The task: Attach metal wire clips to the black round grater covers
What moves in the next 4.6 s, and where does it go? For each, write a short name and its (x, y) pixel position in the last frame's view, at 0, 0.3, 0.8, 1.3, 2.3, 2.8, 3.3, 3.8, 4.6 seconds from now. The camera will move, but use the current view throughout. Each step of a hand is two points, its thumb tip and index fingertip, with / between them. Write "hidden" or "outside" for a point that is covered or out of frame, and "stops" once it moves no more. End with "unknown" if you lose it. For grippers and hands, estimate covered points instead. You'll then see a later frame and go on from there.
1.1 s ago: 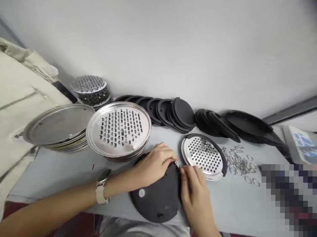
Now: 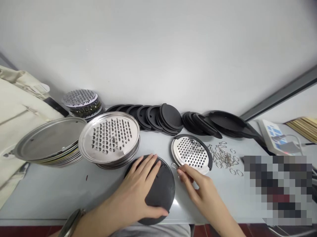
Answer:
metal wire clip: (175, 167) (169, 165) (167, 163) (167, 163) (170, 166) stops
left hand: (164, 212)/(162, 162) (165, 192)/(165, 163) (164, 190)/(164, 161) (163, 188)/(166, 163) (161, 183)/(168, 164) (160, 184)/(169, 167) (161, 182)/(170, 164) (154, 176)/(172, 164) (153, 178)/(173, 166)
right hand: (180, 172)/(181, 180) (173, 168)/(179, 179) (172, 166)/(174, 176) (172, 167)/(173, 175) (173, 170)/(173, 179) (174, 171)/(175, 180) (173, 172)/(176, 182) (172, 172)/(175, 180) (172, 173)/(173, 180)

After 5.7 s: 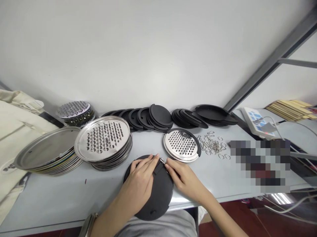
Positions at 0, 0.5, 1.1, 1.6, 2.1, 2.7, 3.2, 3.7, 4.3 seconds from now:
left hand: (148, 173)/(162, 157) (147, 174)/(157, 157) (142, 184)/(158, 175) (144, 185)/(161, 170) (145, 184)/(161, 170) (151, 185)/(163, 169) (147, 179)/(157, 162) (150, 184)/(160, 167) (148, 181)/(161, 166)
right hand: (167, 165)/(172, 174) (166, 166)/(170, 174) (166, 166)/(169, 172) (167, 166)/(164, 168) (167, 165)/(167, 171) (168, 165)/(169, 173) (168, 166)/(170, 174) (167, 165)/(168, 172) (167, 165)/(171, 175)

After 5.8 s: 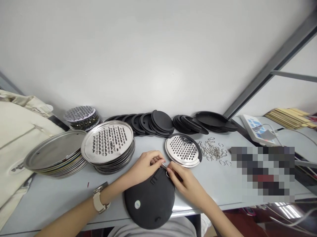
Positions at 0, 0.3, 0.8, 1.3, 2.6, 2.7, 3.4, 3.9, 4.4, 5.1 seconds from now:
left hand: (165, 161)/(165, 165) (164, 160)/(166, 164) (164, 161)/(166, 163) (165, 163)/(167, 165) (166, 166)/(167, 167) (165, 165)/(167, 166) (166, 166)/(168, 170) (164, 160)/(166, 169) (156, 158)/(163, 160) (163, 159)/(164, 163)
right hand: (169, 170)/(172, 179) (169, 171)/(174, 180) (170, 171)/(178, 181) (168, 174)/(170, 177) (169, 174)/(173, 182) (169, 174)/(173, 182) (168, 177)/(172, 184) (169, 177)/(173, 183) (170, 170)/(172, 177) (169, 171)/(168, 173)

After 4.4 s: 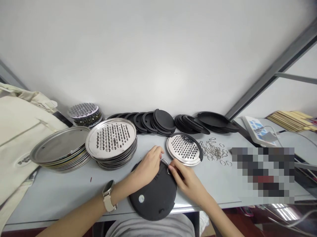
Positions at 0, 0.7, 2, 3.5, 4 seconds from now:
left hand: (157, 156)/(164, 158) (164, 156)/(166, 160) stops

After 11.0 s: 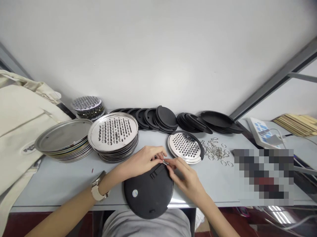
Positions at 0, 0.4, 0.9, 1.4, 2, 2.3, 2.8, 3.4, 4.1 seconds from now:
black round grater cover: (148, 188) (150, 186) (154, 184) stops
metal wire clip: (164, 163) (164, 162) (164, 156) stops
left hand: (163, 160)/(168, 161) (146, 226)/(160, 162) (175, 218)/(162, 162) (163, 185)/(162, 163) (166, 185)/(163, 162) (171, 199)/(162, 163) (168, 187)/(163, 163) (168, 194)/(162, 162) (176, 216)/(161, 163)
right hand: (170, 168)/(164, 162) (169, 170)/(163, 160) (172, 165)/(165, 158) stops

